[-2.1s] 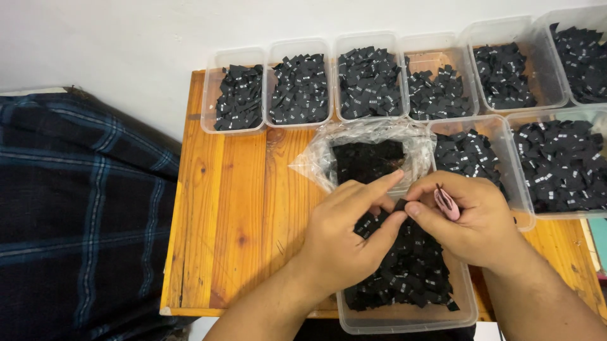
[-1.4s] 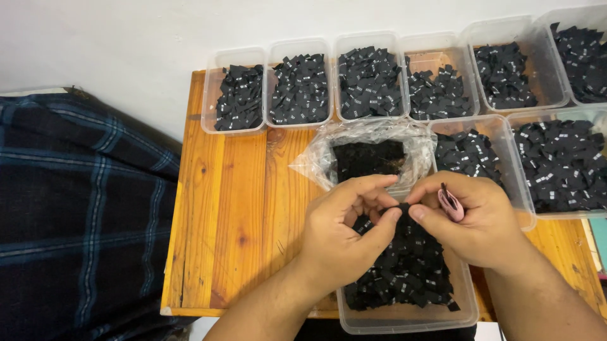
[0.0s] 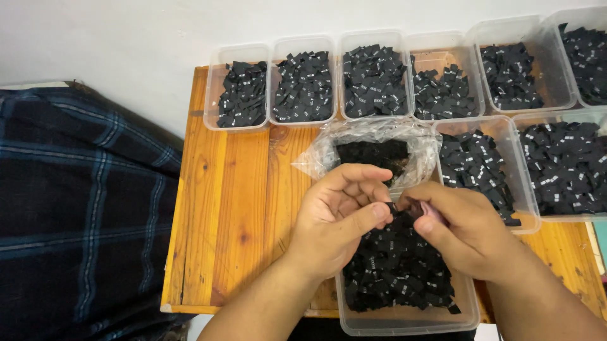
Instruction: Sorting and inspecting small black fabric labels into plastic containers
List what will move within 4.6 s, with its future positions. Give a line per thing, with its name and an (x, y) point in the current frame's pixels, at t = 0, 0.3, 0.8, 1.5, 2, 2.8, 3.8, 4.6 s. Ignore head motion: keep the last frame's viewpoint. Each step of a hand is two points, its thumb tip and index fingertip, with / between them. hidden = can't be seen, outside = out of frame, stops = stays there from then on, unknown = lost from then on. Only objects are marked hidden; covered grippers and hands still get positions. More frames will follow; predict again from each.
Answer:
pink-handled thread snips: (429, 211) (422, 221) (424, 224) (423, 225) (425, 225) (436, 211) (424, 215) (423, 214)
left hand: (386, 209)/(386, 176) (388, 212)/(393, 181) (391, 213)/(395, 194) (393, 213)/(392, 204) (392, 212)/(392, 204) (381, 201)/(383, 188) (392, 207)/(397, 207) (394, 206)/(397, 208)
right hand: (418, 219)/(403, 208) (412, 232)/(402, 217) (411, 240)/(400, 215) (410, 236)/(396, 221) (411, 234)/(402, 227) (430, 218)/(416, 213) (413, 221)/(402, 213) (410, 219)/(397, 203)

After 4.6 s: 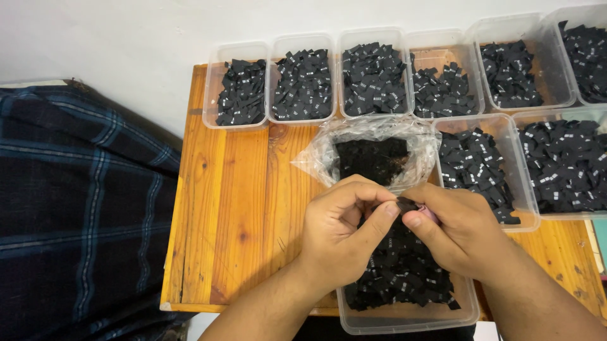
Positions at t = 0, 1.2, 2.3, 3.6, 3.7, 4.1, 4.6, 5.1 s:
pink-handled thread snips: (422, 211) (410, 197) stops
small black fabric label: (400, 203) (389, 189) stops
left hand: (393, 203)/(396, 204) (384, 189)/(384, 193) (386, 192)/(388, 189) (386, 195)/(386, 192) (385, 195)/(386, 191) (385, 195)/(386, 193) stops
right hand: (409, 216)/(396, 200) (397, 198)/(416, 216) (401, 203)/(400, 208) (402, 204)/(407, 214) (402, 204)/(407, 214) (401, 204)/(412, 220) (400, 208)/(410, 215) (401, 206)/(406, 211)

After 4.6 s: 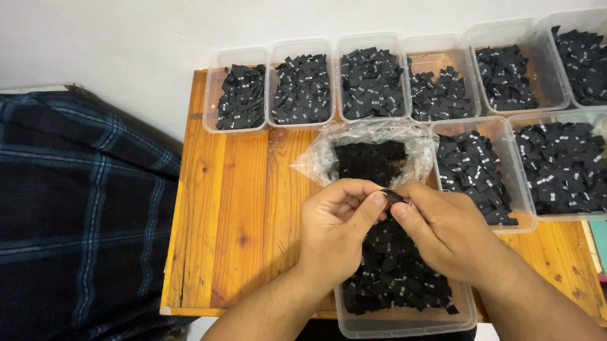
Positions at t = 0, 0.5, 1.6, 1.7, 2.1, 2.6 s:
pink-handled thread snips: (405, 201) (405, 201) (418, 188) (418, 188) (418, 191) (410, 200)
small black fabric label: (386, 194) (387, 194) (381, 181) (380, 181) (381, 181) (392, 197)
left hand: (382, 196)/(383, 195) (383, 197)/(385, 197) (373, 187)/(376, 181) (373, 186)/(376, 178) (372, 186)/(374, 181) (386, 198)/(389, 196)
right hand: (398, 209)/(408, 217) (399, 207)/(404, 213) (402, 194)/(409, 165) (402, 195)/(409, 166) (405, 198)/(398, 154) (405, 209)/(401, 206)

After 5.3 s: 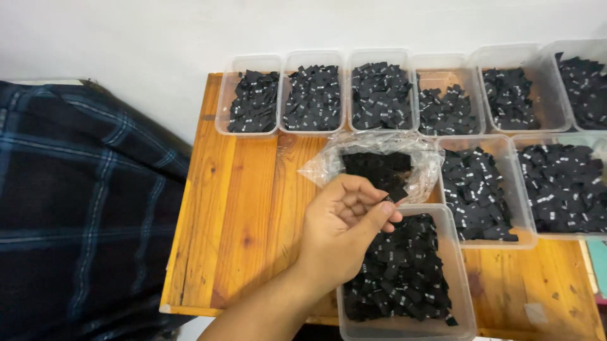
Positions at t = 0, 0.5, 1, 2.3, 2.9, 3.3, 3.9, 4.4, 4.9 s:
pink-handled thread snips: hidden (458, 202) (447, 148) (404, 244) (374, 243) (376, 240) (428, 211) (421, 195) (427, 196)
small black fabric label: (390, 199) (406, 202) hidden hidden hidden hidden hidden hidden hidden
small black fabric label: hidden hidden hidden hidden hidden hidden (379, 203) (384, 195) (375, 187)
left hand: (390, 207)/(382, 200) (391, 209)/(397, 196) (359, 185)/(360, 165) (329, 162)/(330, 148) (324, 159)/(325, 145) (328, 163)/(330, 151) (359, 202)/(383, 198) (375, 191)/(387, 186) (374, 191)/(374, 180)

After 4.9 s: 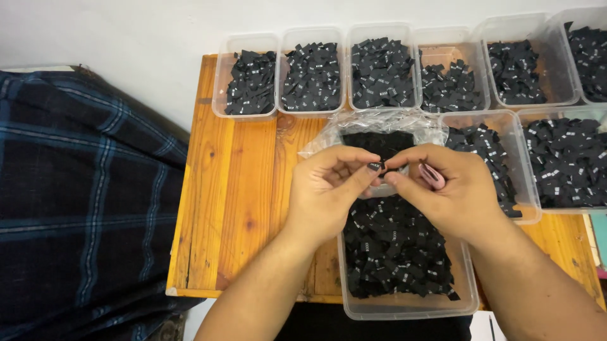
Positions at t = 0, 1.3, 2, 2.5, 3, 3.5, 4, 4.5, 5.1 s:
pink-handled thread snips: (432, 175) (438, 171) (438, 177) (430, 178) (438, 173) (453, 164) (472, 141) (462, 141) (433, 73)
small black fabric label: (377, 168) (388, 166) (381, 171) (383, 173) (391, 175) (403, 158) (418, 140) (414, 137) hidden
left hand: (377, 171)/(376, 160) (382, 173)/(377, 166) (378, 175)/(377, 155) (383, 180)/(380, 150) (387, 181)/(377, 145) (375, 173)/(376, 148) (346, 152)/(348, 140) (334, 155)/(344, 136) (313, 161)/(309, 123)
right hand: (391, 175)/(391, 166) (397, 175)/(398, 165) (401, 170)/(397, 163) (397, 179)/(398, 176) (406, 173)/(400, 169) (414, 159)/(414, 160) (431, 134)/(431, 137) (423, 137)/(423, 140) (415, 82)/(416, 94)

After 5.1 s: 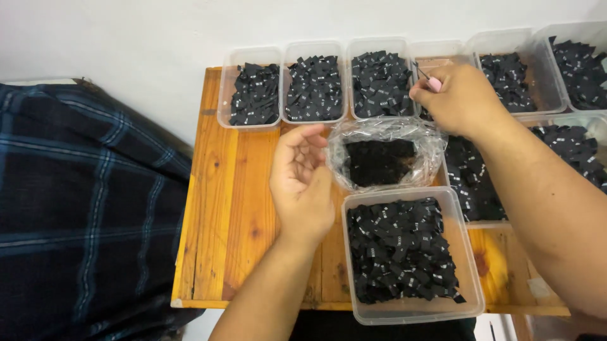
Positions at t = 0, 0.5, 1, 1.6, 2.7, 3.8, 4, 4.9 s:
pink-handled thread snips: (432, 83) (439, 83) (445, 193) (391, 250) (464, 199) (464, 209) (460, 203) (437, 180)
small black fabric label: hidden hidden hidden hidden (414, 203) (411, 203) (408, 200) (390, 182)
left hand: (323, 167)/(321, 131) (325, 172)/(322, 135) (326, 167)/(324, 136) (328, 161)/(326, 132) (403, 212)/(403, 194) (401, 195)/(397, 197) (402, 195)/(398, 197) (387, 175)/(386, 166)
right hand: (415, 92)/(417, 103) (423, 92)/(414, 86) (417, 196)/(403, 189) (388, 260)/(388, 250) (429, 202)/(426, 200) (426, 211)/(421, 205) (416, 206)/(418, 203) (397, 187)/(398, 185)

